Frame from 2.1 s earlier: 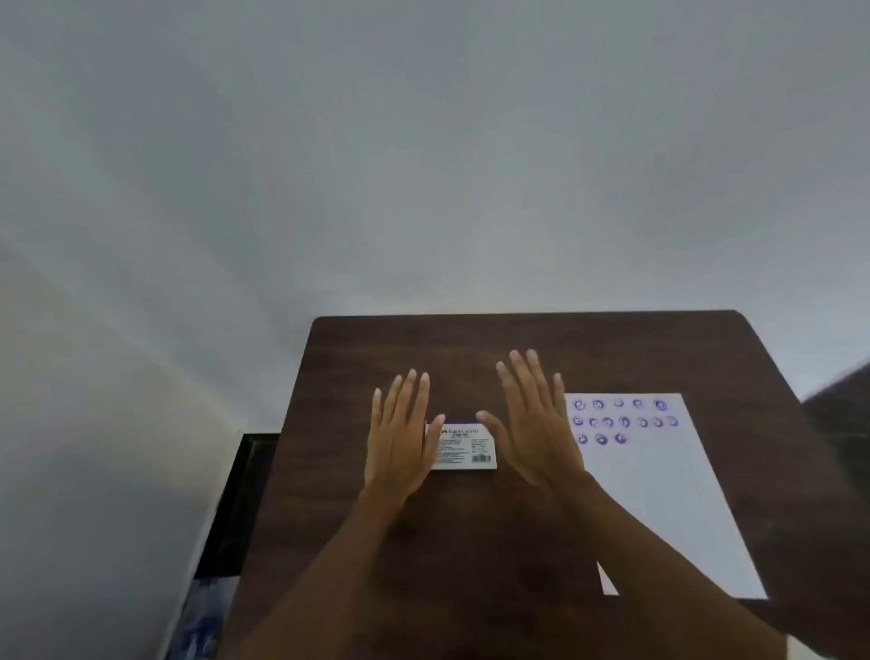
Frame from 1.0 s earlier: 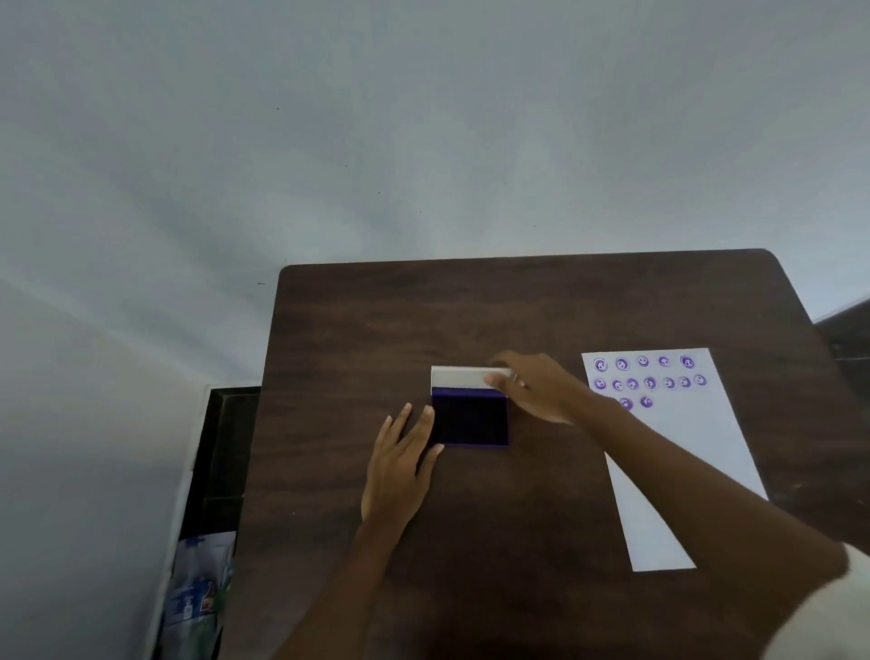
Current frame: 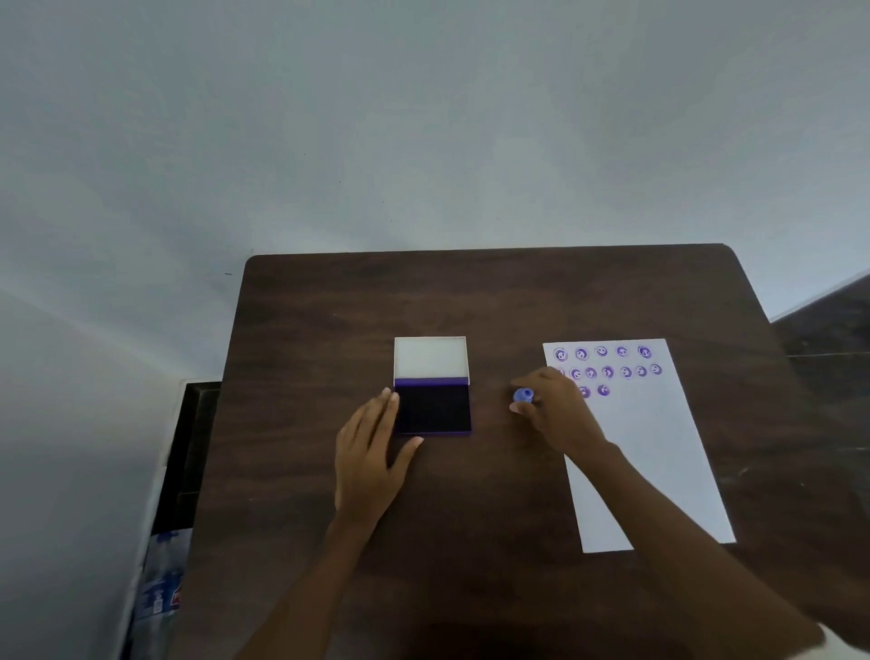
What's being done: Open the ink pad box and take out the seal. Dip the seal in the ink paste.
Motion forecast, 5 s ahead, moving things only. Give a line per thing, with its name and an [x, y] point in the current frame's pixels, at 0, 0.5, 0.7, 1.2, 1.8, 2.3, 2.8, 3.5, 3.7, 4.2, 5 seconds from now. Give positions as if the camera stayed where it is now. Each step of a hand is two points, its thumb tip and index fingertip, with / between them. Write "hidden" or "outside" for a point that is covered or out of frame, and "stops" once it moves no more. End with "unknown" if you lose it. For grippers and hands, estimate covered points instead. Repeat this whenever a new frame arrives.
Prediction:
small blue seal stamp: [523, 396] [538, 400] [537, 400] [568, 391] [456, 405] [432, 403] [430, 402] [435, 398] [437, 397] [441, 394] [422, 410]
left hand: [414, 437]/[393, 398] [533, 413]/[523, 393] [515, 417]/[503, 409] [530, 408]/[502, 393] [429, 440]/[378, 390] [425, 432]/[389, 390] stops
right hand: [515, 401]/[520, 391] [530, 401]/[531, 396] [536, 396]/[532, 393] [557, 387]/[557, 378] [451, 408]/[447, 394] [440, 427]/[430, 402] [440, 428]/[426, 403] [416, 420]/[400, 399] [421, 420]/[397, 395] [456, 413]/[442, 394] [427, 425]/[417, 403]

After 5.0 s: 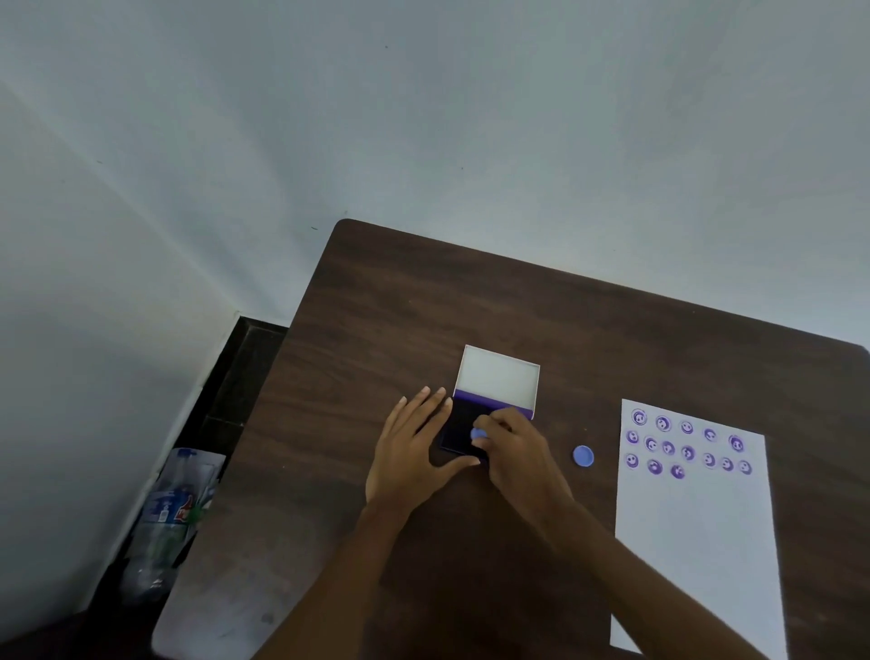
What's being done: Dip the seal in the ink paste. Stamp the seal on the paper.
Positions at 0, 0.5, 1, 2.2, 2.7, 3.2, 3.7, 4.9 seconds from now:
small blue seal stamp: [480, 434] [492, 426] [505, 418] [650, 487] [726, 483] [708, 480] [696, 477] [760, 492]
left hand: [472, 452]/[446, 400] [472, 451]/[446, 400] [474, 454]/[447, 399] [527, 501]/[518, 453] [604, 554]/[599, 507] [605, 559]/[598, 509] [607, 564]/[598, 510] [623, 592]/[617, 522]
right hand: [476, 449]/[472, 422] [473, 464]/[454, 431] [500, 432]/[497, 409] [649, 485]/[652, 475] [723, 485]/[729, 476] [700, 484]/[708, 475] [696, 499]/[700, 480] [754, 489]/[755, 485]

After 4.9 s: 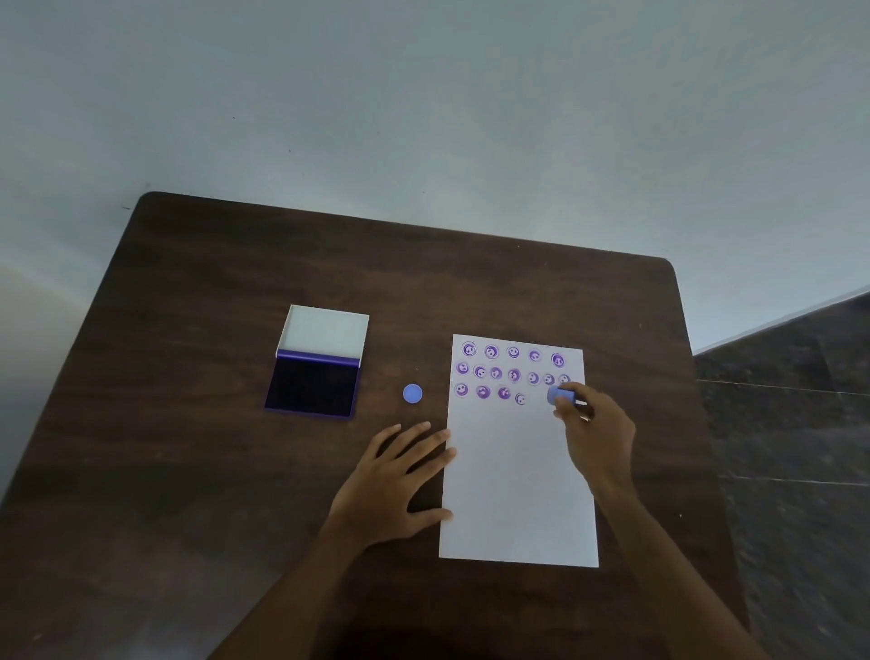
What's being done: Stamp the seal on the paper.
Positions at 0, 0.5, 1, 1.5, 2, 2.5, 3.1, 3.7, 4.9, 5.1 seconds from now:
small blue seal stamp: [560, 396] [527, 397] [523, 394] [520, 397] [629, 398] [399, 390] [312, 384] [423, 404] [526, 394] [523, 393]
left hand: [450, 510]/[450, 449] [451, 509]/[452, 451] [451, 508]/[451, 450] [452, 508]/[451, 450] [425, 503]/[431, 440] [298, 418]/[249, 358] [291, 413]/[273, 379] [349, 449]/[333, 401] [463, 485]/[457, 438] [463, 485]/[456, 439]
right hand: [554, 394]/[558, 390] [528, 397]/[527, 392] [520, 405]/[522, 394] [519, 416]/[520, 397] [619, 393]/[629, 388] [400, 388]/[398, 385] [316, 414]/[308, 377] [422, 406]/[424, 394] [518, 404]/[527, 391] [518, 403]/[523, 388]

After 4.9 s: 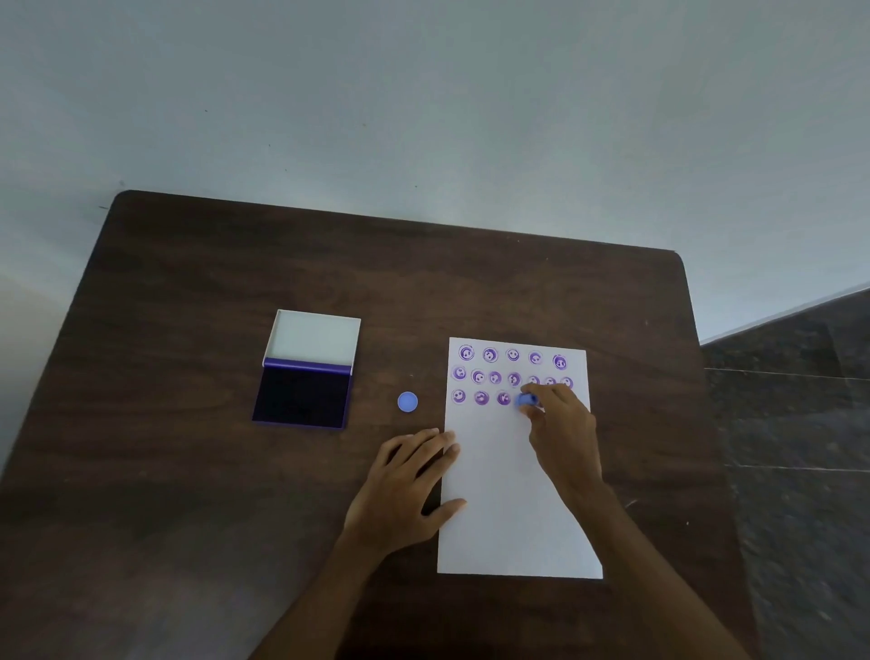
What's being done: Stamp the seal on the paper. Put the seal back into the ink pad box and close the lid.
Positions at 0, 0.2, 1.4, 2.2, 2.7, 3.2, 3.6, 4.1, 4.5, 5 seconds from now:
small blue seal stamp: [526, 400] [523, 400] [635, 377] [416, 395] [413, 398] [412, 402] [406, 405] [392, 403] stops
left hand: [461, 496]/[454, 446] [461, 497]/[454, 448] [463, 501]/[458, 447] [389, 416]/[373, 381] [398, 416]/[378, 378] [397, 419]/[378, 381] [396, 419]/[380, 383] [234, 360]/[238, 330] [212, 322]/[228, 315] [206, 336]/[231, 324]
right hand: [518, 411]/[527, 397] [518, 410]/[523, 394] [627, 369]/[634, 362] [412, 405]/[424, 394] [411, 412]/[422, 397] [408, 418]/[420, 397] [402, 418]/[408, 403] [385, 368]/[388, 349] [343, 343]/[358, 325] [349, 368]/[359, 332]

